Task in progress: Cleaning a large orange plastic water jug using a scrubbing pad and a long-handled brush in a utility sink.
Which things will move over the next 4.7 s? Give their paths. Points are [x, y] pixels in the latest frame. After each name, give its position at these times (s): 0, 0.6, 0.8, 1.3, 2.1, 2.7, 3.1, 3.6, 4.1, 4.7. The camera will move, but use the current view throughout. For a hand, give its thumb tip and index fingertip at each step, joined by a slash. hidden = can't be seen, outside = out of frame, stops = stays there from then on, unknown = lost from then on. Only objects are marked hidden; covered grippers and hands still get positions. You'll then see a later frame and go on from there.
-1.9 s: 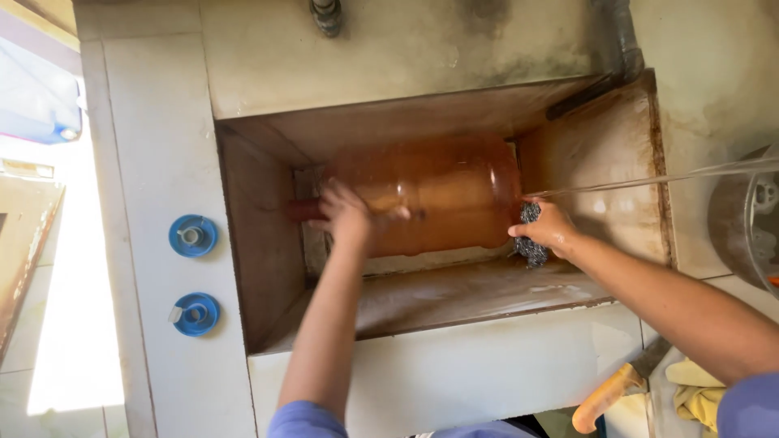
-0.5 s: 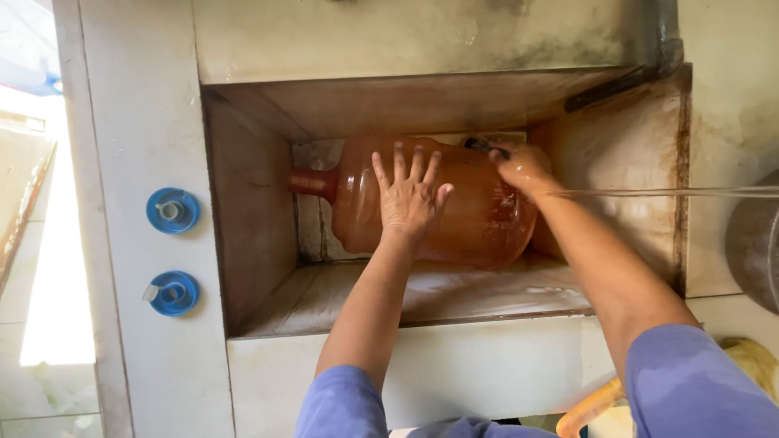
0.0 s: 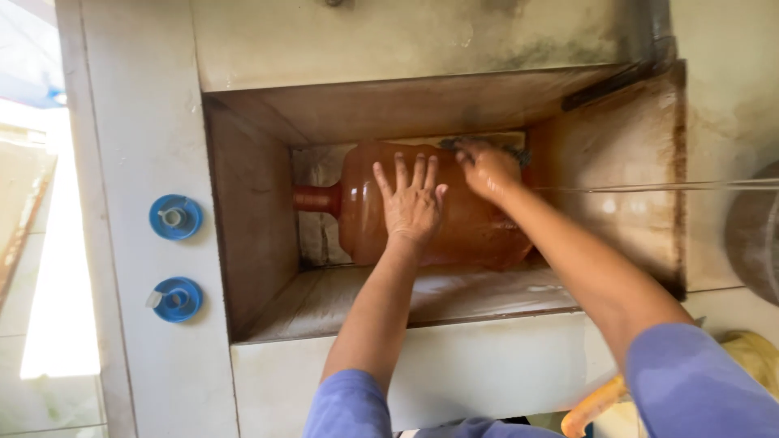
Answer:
large orange plastic water jug: [432, 207] [448, 218] [451, 216] [443, 212] [437, 206] [426, 211] [428, 221] [411, 229] [410, 231] [450, 215]
steel wool scrubbing pad: [481, 150] [522, 173] [407, 194] [426, 190] [443, 188] [436, 152] [459, 188] [493, 191] [488, 183] [584, 213]
left hand: [446, 184]/[433, 154] [361, 177]/[317, 187] [341, 200]/[309, 219] [332, 193]/[325, 206] [343, 168]/[330, 171] [320, 176]/[317, 177] [300, 190]/[303, 193] [279, 200]/[284, 204] [292, 205]/[289, 213] [339, 190]/[364, 196]
right hand: [459, 157]/[456, 146] [505, 186]/[508, 168] [394, 220]/[391, 187] [401, 198]/[408, 167] [420, 205]/[423, 172] [429, 158]/[427, 150] [435, 213]/[429, 189] [487, 216]/[479, 195] [484, 200]/[480, 185] [544, 215]/[574, 198]

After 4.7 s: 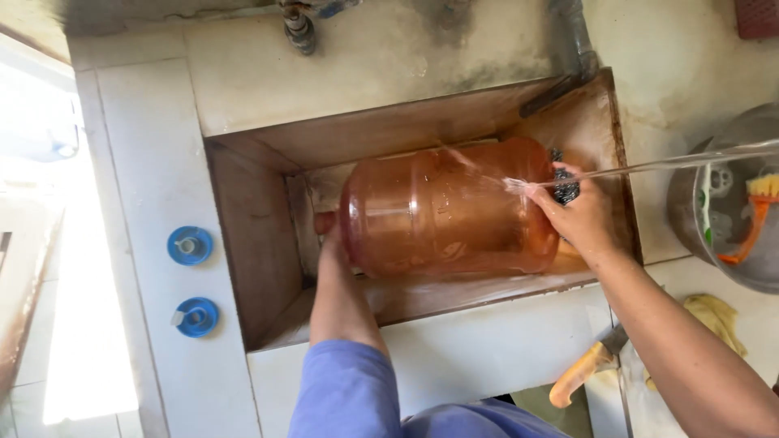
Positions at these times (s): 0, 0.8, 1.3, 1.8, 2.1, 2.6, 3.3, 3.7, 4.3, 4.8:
large orange plastic water jug: [444, 209] [398, 232] [384, 214] [391, 208] [378, 230] [374, 233] [394, 248] [383, 249] [370, 282] [377, 276]
steel wool scrubbing pad: [564, 184] [426, 223] [559, 205] [729, 159] [713, 161] [527, 226] [354, 168] [423, 144] [396, 184] [390, 171]
left hand: [338, 204]/[361, 207] [304, 203]/[304, 209] [394, 185]/[380, 142] [389, 181]/[379, 141] [348, 204]/[352, 169] [342, 207]/[316, 163] [355, 211]/[326, 173] [353, 219]/[323, 181] [350, 272]/[283, 225] [356, 263]/[291, 232]
right hand: [528, 192]/[553, 172] [412, 251]/[419, 208] [572, 204]/[597, 181] [706, 194]/[706, 155] [681, 201]/[676, 156] [529, 277]/[530, 238] [348, 156]/[339, 157] [407, 111]/[402, 119] [371, 120]/[375, 156] [349, 124]/[359, 146]

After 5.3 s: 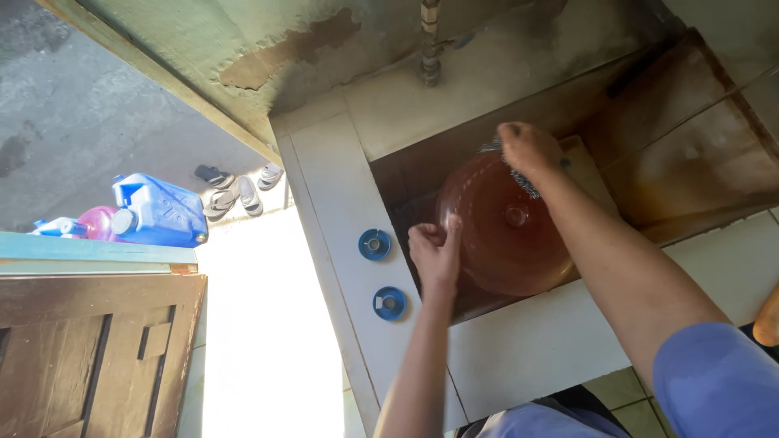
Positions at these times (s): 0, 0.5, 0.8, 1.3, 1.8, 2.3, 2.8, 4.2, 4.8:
large orange plastic water jug: [505, 225] [508, 219] [516, 210] [512, 210] [504, 210] [505, 189] [499, 201] stops
steel wool scrubbing pad: [517, 164] [484, 161] [533, 152] [522, 140] [524, 144] [535, 130] [520, 133] [548, 152] [522, 183]
left hand: [462, 212]/[426, 213] [498, 215]/[439, 188] [503, 213]/[446, 183] [482, 207]/[450, 183] [479, 208]/[452, 184] [488, 223]/[451, 208] [485, 207]/[434, 176] [493, 186]/[451, 158] [499, 195]/[473, 162]
right hand: [504, 126]/[504, 131] [453, 144]/[461, 147] [526, 116]/[533, 115] [513, 146]/[514, 110] [511, 145]/[512, 114] [502, 118]/[503, 102] [490, 113]/[496, 115] [534, 173]/[540, 144] [524, 198]/[515, 185]

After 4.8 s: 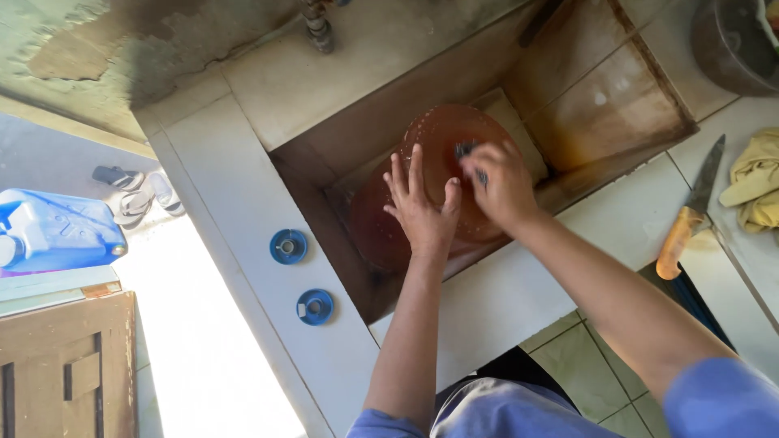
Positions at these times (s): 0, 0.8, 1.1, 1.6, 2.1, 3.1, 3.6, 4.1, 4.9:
large orange plastic water jug: [444, 189] [440, 202] [444, 202] [438, 203] [437, 196] [440, 204] [453, 189] [455, 191] [440, 161]
steel wool scrubbing pad: [475, 162] [515, 177] [520, 170] [527, 180] [495, 137] [451, 145] [525, 144] [531, 119] [476, 113]
left hand: [450, 181]/[415, 147] [448, 190]/[445, 168] [446, 188]/[445, 173] [446, 191]/[446, 174] [431, 186]/[404, 156] [435, 187]/[406, 160] [349, 203]/[359, 201] [354, 217]/[372, 214] [410, 142]/[398, 149]
right hand: [478, 178]/[467, 166] [492, 194]/[477, 185] [494, 181]/[474, 183] [495, 189]/[474, 185] [476, 129]/[476, 122] [424, 116]/[422, 123] [465, 98]/[492, 103] [501, 113]/[506, 109] [478, 119]/[475, 98]

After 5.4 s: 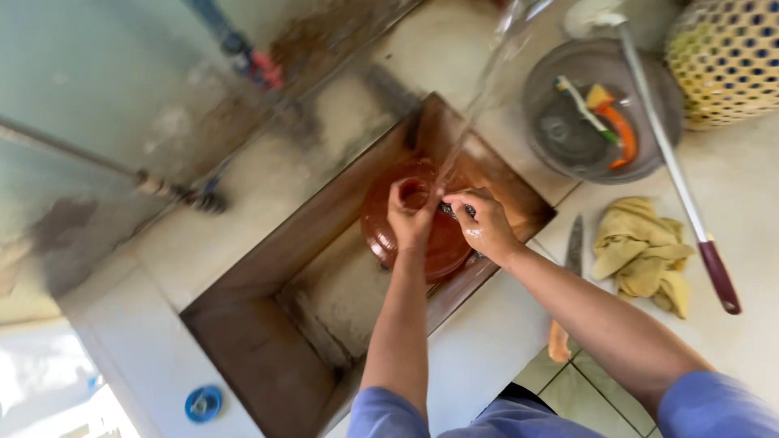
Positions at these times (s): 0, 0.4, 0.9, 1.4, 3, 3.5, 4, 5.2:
large orange plastic water jug: [420, 221] [428, 206] [434, 208] [436, 199] [383, 308] [365, 316] [377, 308] [366, 340]
steel wool scrubbing pad: [463, 213] [622, 76] [619, 170] [623, 314] stops
long-handled brush with white bristles: [663, 146] [663, 141] [677, 151] [675, 124] hidden [602, 354] [629, 360] [491, 311]
left hand: [440, 191]/[417, 181] [449, 191]/[425, 181] [458, 194]/[438, 179] [459, 186]/[440, 170] [458, 297]/[433, 263] [454, 306]/[433, 281] [472, 297]/[456, 279] [470, 373]/[470, 343]
right hand: [457, 201]/[453, 196] [628, 28]/[615, 22] [616, 125]/[602, 123] [655, 162]/[658, 154] unknown

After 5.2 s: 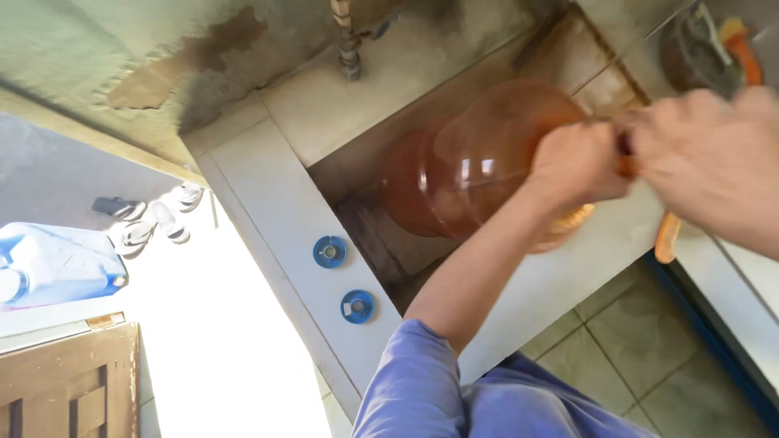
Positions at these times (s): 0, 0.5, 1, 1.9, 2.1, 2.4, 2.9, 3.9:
large orange plastic water jug: [487, 164] [562, 112] [608, 96] [672, 78] [641, 73] [603, 62] [595, 66] [650, 47]
long-handled brush with white bristles: [623, 141] [618, 132] [593, 183] [593, 127] [584, 134] [562, 202] [553, 146] [570, 160]
left hand: [621, 176]/[619, 152] [702, 239]/[750, 206] [673, 253]/[686, 245] [664, 269]/[709, 256] [644, 226]/[606, 203] [653, 211]/[616, 195] [635, 205]/[630, 206] [657, 206]/[646, 202]
right hand: [658, 158]/[657, 146] [691, 265]/[696, 258] [631, 334]/[627, 340] [598, 270]/[602, 286] [586, 278]/[590, 291] [579, 314]/[580, 317] [579, 274]/[585, 281] [573, 294]/[577, 292]

